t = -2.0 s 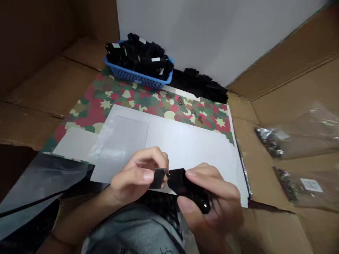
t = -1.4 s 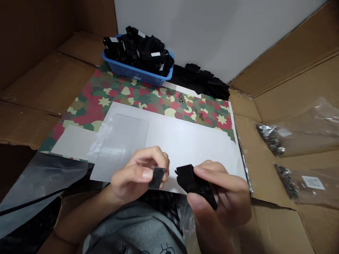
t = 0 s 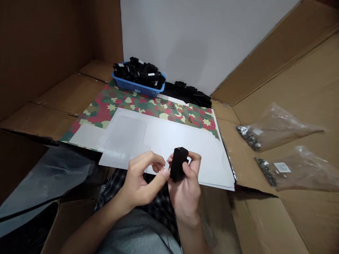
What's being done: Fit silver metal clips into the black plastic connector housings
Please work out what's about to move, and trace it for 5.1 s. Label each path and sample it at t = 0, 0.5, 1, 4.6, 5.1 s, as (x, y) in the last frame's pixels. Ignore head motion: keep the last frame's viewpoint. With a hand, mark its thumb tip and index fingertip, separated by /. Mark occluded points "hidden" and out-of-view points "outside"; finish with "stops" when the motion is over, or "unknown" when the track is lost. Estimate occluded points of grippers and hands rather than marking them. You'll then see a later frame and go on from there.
black plastic connector housing: (179, 164) (183, 171) (193, 187) hidden hidden
black plastic connector housing: hidden hidden hidden (190, 80) (150, 118)
small silver label sticker: (166, 165) (176, 172) (186, 190) hidden hidden
left hand: (167, 169)/(165, 170) (176, 175)/(173, 178) (188, 202)/(183, 197) unknown
right hand: (184, 161)/(184, 157) (186, 173)/(188, 166) (197, 189)/(196, 179) (190, 94)/(192, 95) (170, 115)/(173, 117)

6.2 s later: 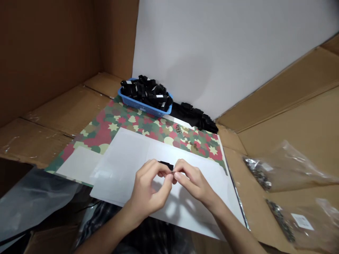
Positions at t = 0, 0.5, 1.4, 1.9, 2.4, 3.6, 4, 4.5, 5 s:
black plastic connector housing: (166, 166) (166, 166) (177, 185) (178, 188) (177, 180) (180, 187) (178, 195) (179, 199) (179, 199)
silver metal clip: (173, 172) (183, 174) (191, 186) (187, 190) (183, 194) (186, 197) hidden hidden hidden
left hand: (169, 172)/(170, 176) (168, 173)/(170, 163) (169, 188)/(167, 178) (176, 190)/(180, 180) (166, 183)/(173, 173) (165, 187)/(170, 177) (178, 199)/(175, 192) (181, 203)/(175, 204) (180, 204)/(176, 206)
right hand: (174, 170)/(174, 177) (183, 174)/(183, 184) (189, 186)/(190, 195) (184, 188)/(184, 197) (184, 195)/(183, 207) (178, 205)/(179, 191) (180, 202)/(180, 198) (183, 206)/(181, 202) (183, 207)/(181, 204)

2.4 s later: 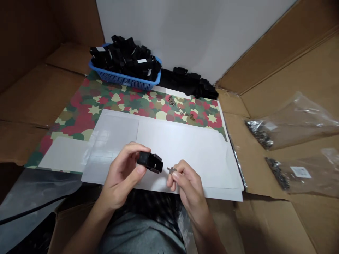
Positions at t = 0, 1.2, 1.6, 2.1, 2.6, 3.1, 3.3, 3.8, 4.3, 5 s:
black plastic connector housing: (150, 162) (160, 167) (159, 175) (160, 179) (160, 179) (159, 181) (158, 180) (165, 96) outside (188, 25)
left hand: (145, 165)/(152, 152) (146, 169)/(151, 157) (163, 177)/(162, 169) (168, 180)/(162, 182) (167, 181)/(163, 184) (167, 183)/(164, 186) (167, 183)/(163, 184) (186, 100)/(172, 109) (235, 6)/(208, 30) (197, 35)/(188, 46)
right hand: (172, 171)/(172, 182) (166, 182)/(167, 168) (169, 179)/(167, 175) (171, 182)/(167, 179) (171, 183)/(167, 181) (168, 185)/(166, 184) (168, 185)/(164, 183) (179, 106)/(180, 99) (227, 25)/(225, 39) (207, 44)/(209, 48)

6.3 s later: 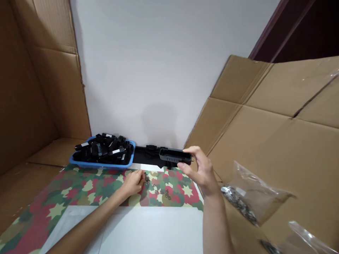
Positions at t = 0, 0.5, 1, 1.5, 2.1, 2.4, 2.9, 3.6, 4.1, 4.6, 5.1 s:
black plastic connector housing: (175, 157) (176, 163) (174, 198) (176, 200) (181, 191) (178, 190) (178, 193) (163, 201) (162, 198) (165, 190) (165, 189)
silver metal spring clip: hidden (145, 163) (145, 200) (153, 208) (160, 199) (156, 197) (156, 200) hidden hidden hidden hidden
left hand: (141, 179)/(143, 180) (147, 161)/(144, 164) (134, 193)/(141, 208) (139, 201)/(150, 219) (156, 198)/(154, 209) (153, 191)/(158, 186) (157, 189)/(155, 190) (148, 200)/(158, 193) (149, 199)/(159, 198) (154, 192)/(149, 191) (149, 191)/(147, 196)
right hand: (179, 161)/(182, 155) (181, 170)/(182, 161) (185, 205)/(179, 188) (185, 206)/(179, 189) (189, 196)/(185, 183) (184, 195)/(184, 185) (180, 196)/(183, 189) (168, 191)/(165, 184) (154, 201)/(159, 192) (159, 190)/(161, 186) (158, 187)/(161, 185)

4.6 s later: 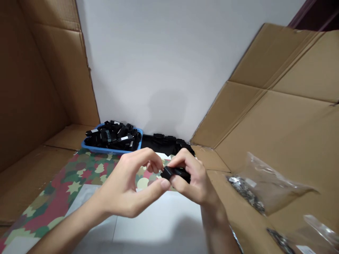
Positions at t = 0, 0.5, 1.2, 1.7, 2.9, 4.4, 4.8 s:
black plastic connector housing: (176, 174) (175, 174) (173, 164) (171, 175) (176, 156) (133, 208) (136, 204)
small silver label sticker: hidden hidden hidden hidden outside (128, 212) (130, 207)
left hand: (165, 176)/(160, 175) (160, 175)/(158, 179) (161, 164)/(158, 161) (167, 175)/(161, 171) outside (120, 216)/(115, 227) (125, 210)/(117, 215)
right hand: (168, 174)/(172, 171) (168, 172)/(172, 170) (182, 160)/(172, 157) (170, 184)/(172, 173) (174, 159)/(178, 156) (131, 210)/(124, 197) (134, 207)/(128, 195)

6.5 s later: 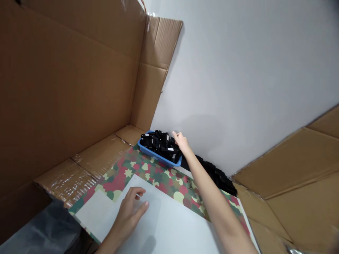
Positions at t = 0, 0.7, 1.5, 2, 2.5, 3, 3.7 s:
left hand: (146, 202)/(146, 196) (139, 206)/(140, 192) (164, 209)/(164, 195) (164, 218)/(164, 203) (164, 219)/(164, 206) (163, 217)/(163, 206) (206, 195)/(206, 192)
right hand: (172, 133)/(175, 137) (214, 174)/(218, 176) (209, 199)/(208, 202) (205, 199)/(198, 191) (194, 198)/(197, 201) (193, 193)/(194, 188) (251, 222)/(253, 229)

